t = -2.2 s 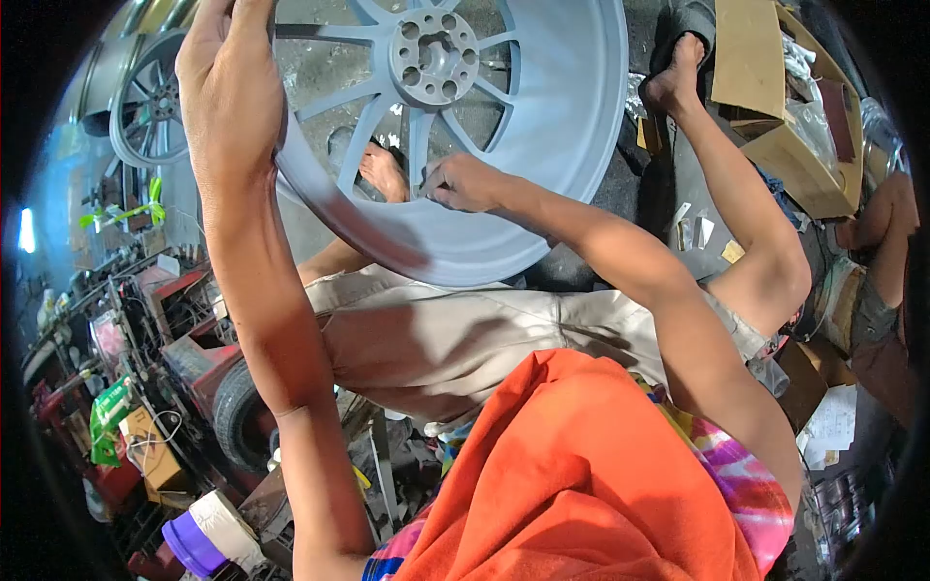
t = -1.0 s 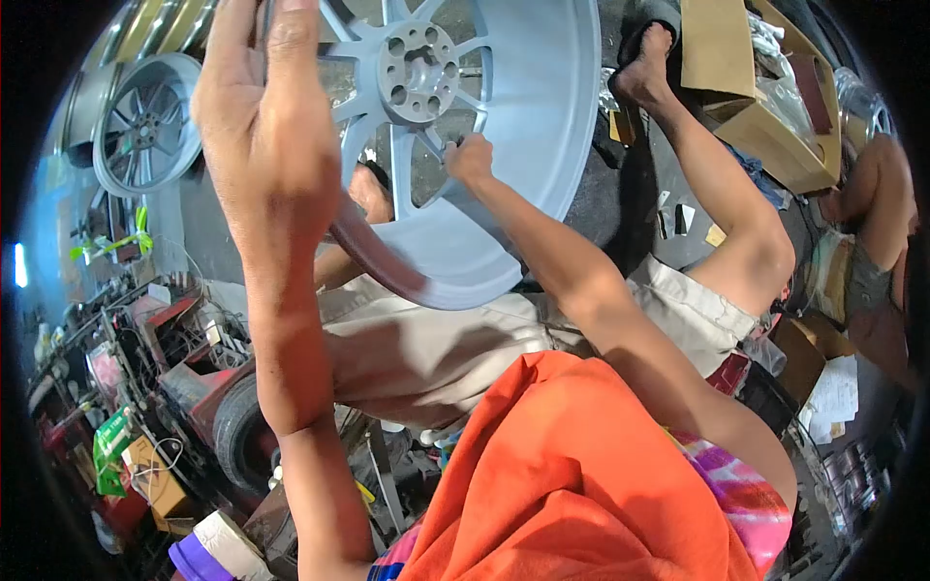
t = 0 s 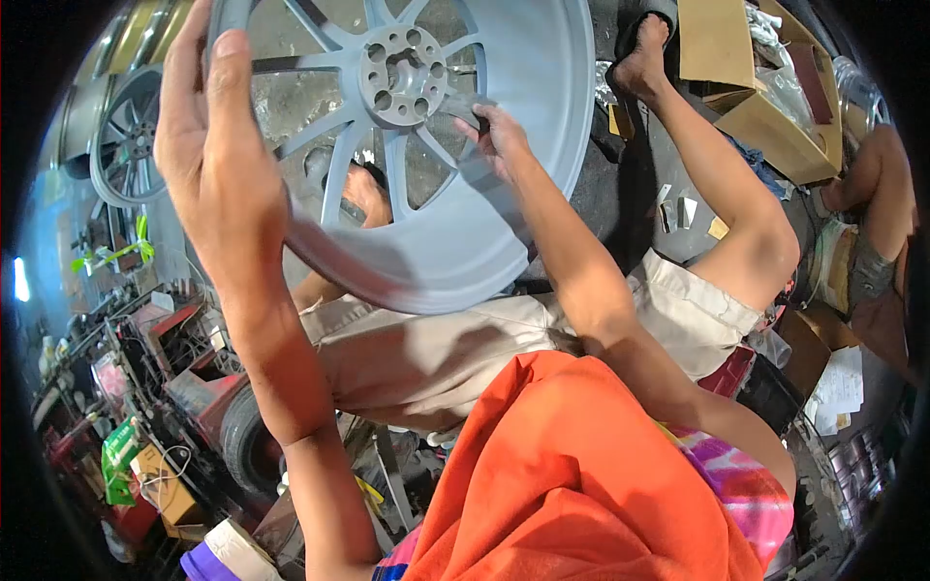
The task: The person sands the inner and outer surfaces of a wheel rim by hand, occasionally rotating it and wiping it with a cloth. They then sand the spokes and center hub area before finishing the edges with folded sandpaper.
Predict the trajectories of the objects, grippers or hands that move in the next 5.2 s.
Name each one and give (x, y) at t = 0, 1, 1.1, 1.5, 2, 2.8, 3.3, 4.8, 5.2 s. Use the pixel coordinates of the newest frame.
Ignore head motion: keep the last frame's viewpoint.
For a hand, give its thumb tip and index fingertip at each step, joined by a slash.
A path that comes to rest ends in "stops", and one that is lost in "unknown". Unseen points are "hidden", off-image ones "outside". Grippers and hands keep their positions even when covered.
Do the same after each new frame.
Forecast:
grey primed wheel rim: (407, 113) (408, 71) (410, 71) (414, 61) (406, 42) (392, 33) (401, 23) (350, 69) (377, 74)
small grey sandpaper piece: (465, 110) (461, 81) (475, 92) (468, 48) (450, 58) (450, 51) (447, 28) (506, 42) (477, 108)
left hand: (232, 29)/outside (222, 39)/(203, 9) (222, 33)/(207, 3) (229, 25)/outside (235, 25)/(199, 3) (238, 21)/outside (253, 9)/outside unknown
right hand: (475, 105)/(469, 102) (454, 91)/(458, 86) (469, 95)/(473, 93) (463, 44)/(460, 48) (450, 63)/(451, 63) (449, 59)/(445, 55) (444, 19)/(438, 21) (519, 67)/(511, 57) (481, 118)/(479, 108)

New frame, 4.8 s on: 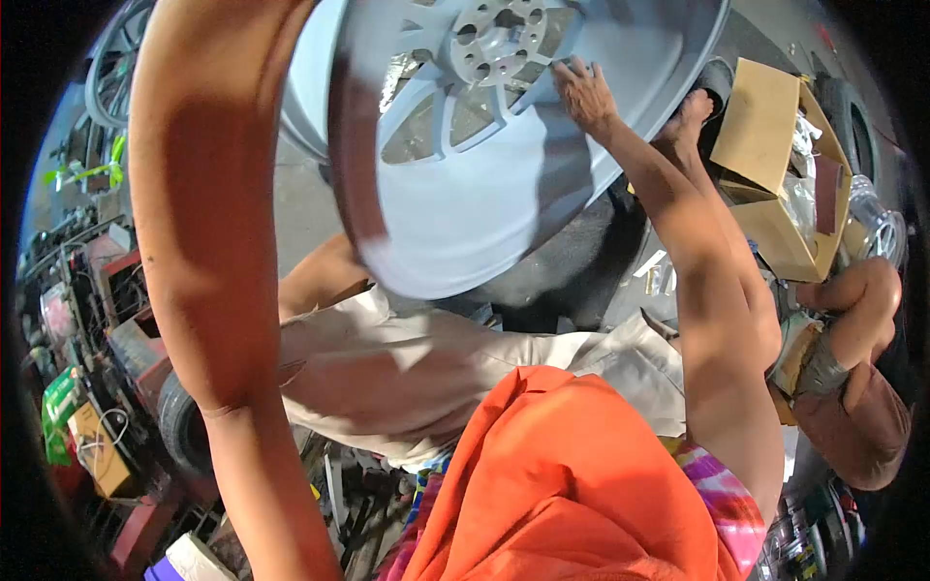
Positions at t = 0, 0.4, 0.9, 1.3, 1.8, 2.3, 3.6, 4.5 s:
grey primed wheel rim: (501, 94) (551, 133) (534, 186) (550, 237) (551, 208) (554, 194) (579, 90) (563, 76)
small grey sandpaper piece: (561, 70) (511, 129) (466, 175) (452, 189) (397, 188) (312, 165) outside outside
right hand: (565, 99)/(559, 86) (512, 140)/(512, 128) (464, 189)/(463, 179) (447, 204)/(448, 197) (387, 206)/(386, 203) (311, 196)/(312, 187) outside outside

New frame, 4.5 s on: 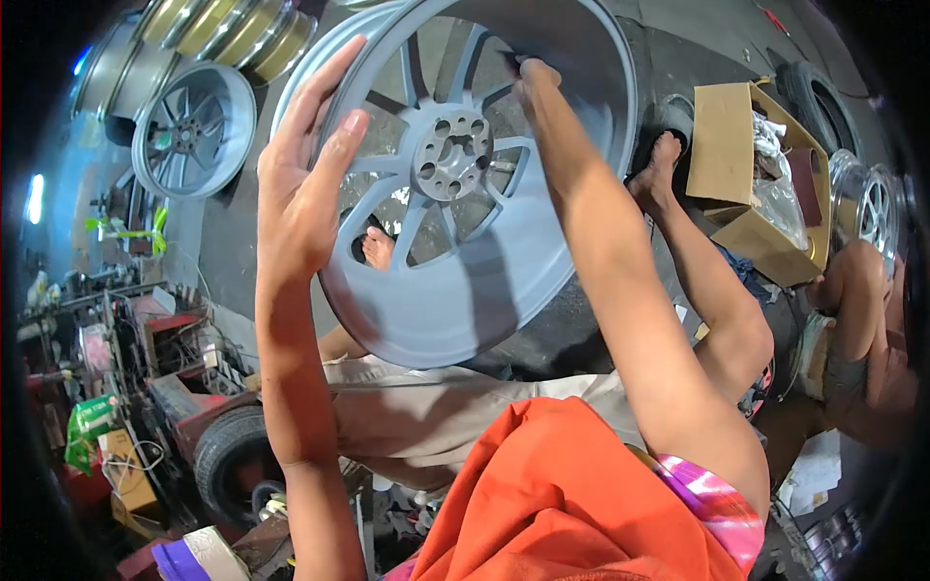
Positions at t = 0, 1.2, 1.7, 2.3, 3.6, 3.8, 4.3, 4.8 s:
grey primed wheel rim: (462, 167) (389, 224) (392, 249) (381, 260) (383, 268) (411, 237) (425, 212) (427, 200)
small grey sandpaper piece: (517, 65) (542, 113) (546, 113) hidden (536, 190) hidden hidden hidden
left hand: (359, 111)/(353, 49) (369, 104)/(365, 42) (382, 144)/(376, 74) (369, 158)/(363, 83) (349, 169)/(355, 87) (380, 114)/(379, 49) (368, 78)/(372, 33) (363, 146)/(343, 80)
right hand: (513, 55)/(514, 50) (554, 132)/(544, 119) (555, 136)/(535, 118) (530, 179)/(524, 169) (528, 205)/(530, 173) (409, 294)/(417, 273) (453, 323)/(438, 302) (553, 69)/(520, 43)

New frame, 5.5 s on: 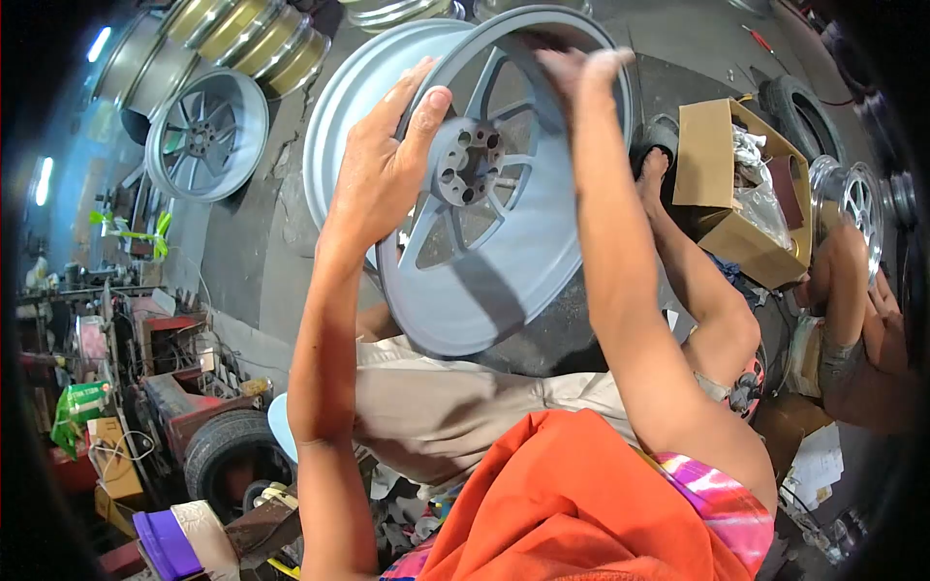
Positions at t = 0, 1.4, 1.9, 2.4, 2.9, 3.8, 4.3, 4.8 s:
grey primed wheel rim: (472, 174) (486, 194) (483, 207) (490, 196) (538, 179) (556, 147) (550, 152) (585, 163)
small grey sandpaper piece: hidden hidden (452, 313) (584, 294) (586, 301) (592, 319) (586, 315) (582, 311)
left hand: (450, 95)/(433, 69) (458, 128)/(468, 74) (460, 137)/(474, 87) (587, 133)/(578, 81) (683, 107)/(661, 46) (398, 375)/(411, 395) (280, 290)/(303, 299) (659, 520)/(684, 509)
right hand: (638, 51)/(562, 31) (462, 357)/(451, 316) (446, 335)/(444, 329) (576, 320)/(581, 298) (574, 178)/(511, 176) (584, 237)/(565, 243) (555, 335)/(572, 327) (744, 284)/(744, 282)

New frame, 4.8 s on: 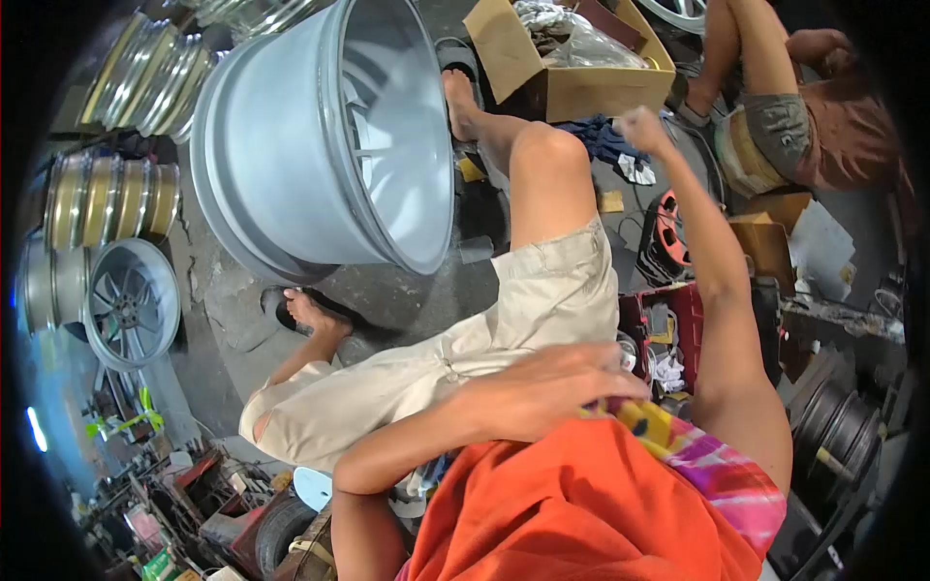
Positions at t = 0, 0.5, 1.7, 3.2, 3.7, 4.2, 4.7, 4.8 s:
grey primed wheel rim: (323, 142) (323, 142) (281, 179) (266, 181) (272, 191) (256, 191) (244, 170) (249, 167)
dark blue cloth: (599, 141) (606, 144) (345, 246) (280, 94) (411, 173) (463, 307) stops
left hand: (605, 413)/(636, 385) (595, 427)/(591, 405) (224, 158)/(203, 124) (179, 176)/(185, 154) (201, 189)/(179, 177) (199, 191)/(178, 177) (206, 187)/(187, 162) (198, 192)/(183, 167)
right hand: (613, 125)/(616, 124) (593, 145)/(600, 148) (368, 259)/(383, 242) (266, 49)/(249, 64) (392, 203)/(402, 188) (360, 219)/(364, 210) (252, 276)/(250, 264) (204, 202)/(200, 207)

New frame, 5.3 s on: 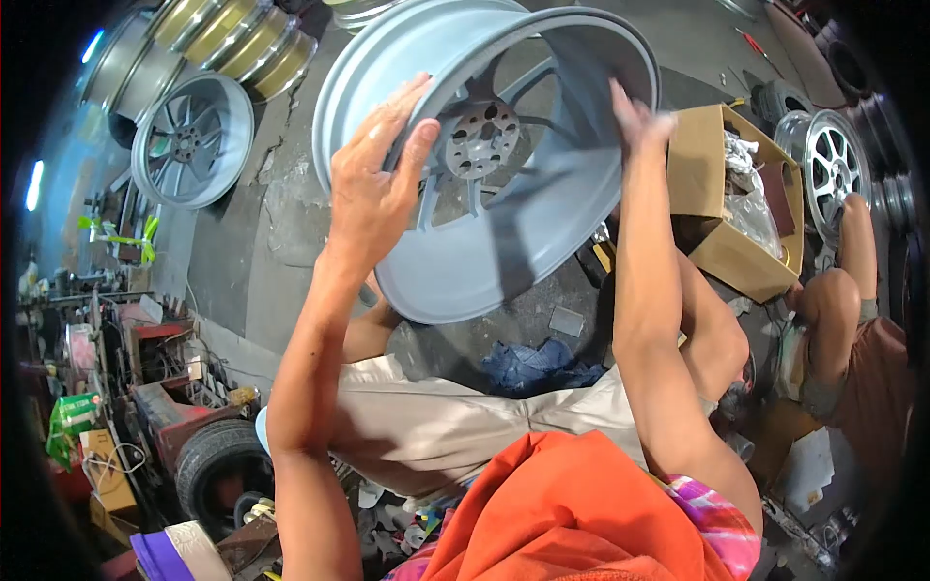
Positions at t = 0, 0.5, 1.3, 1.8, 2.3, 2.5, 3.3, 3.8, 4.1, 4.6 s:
grey primed wheel rim: (487, 153) (499, 160) (477, 165) (492, 164) (491, 186) (518, 189) (559, 182) (550, 199) (553, 158) (559, 135)
small grey sandpaper piece: (567, 321) (567, 321) (567, 321) (567, 321) (567, 321) (567, 322) (777, 253) (569, 62) (506, 25) (620, 28)
left hand: (438, 130)/(431, 85) (425, 113)/(413, 74) (431, 103)/(431, 75) (320, 95)/(310, 94) (343, 142)/(361, 171) (382, 159)/(388, 200) (450, 128)/(480, 158) (423, 189)/(439, 245) (429, 94)/(455, 154) (442, 56)/(474, 105)
right hand: (679, 106)/(626, 82) (510, 283)/(502, 255) (418, 210)/(412, 205) (618, 238)/(615, 241) (578, 307)/(589, 296) (574, 320)/(581, 308) (742, 250)/(746, 237) (580, 86)/(568, 62) (497, 48)/(499, 28) (622, 42)/(619, 26)

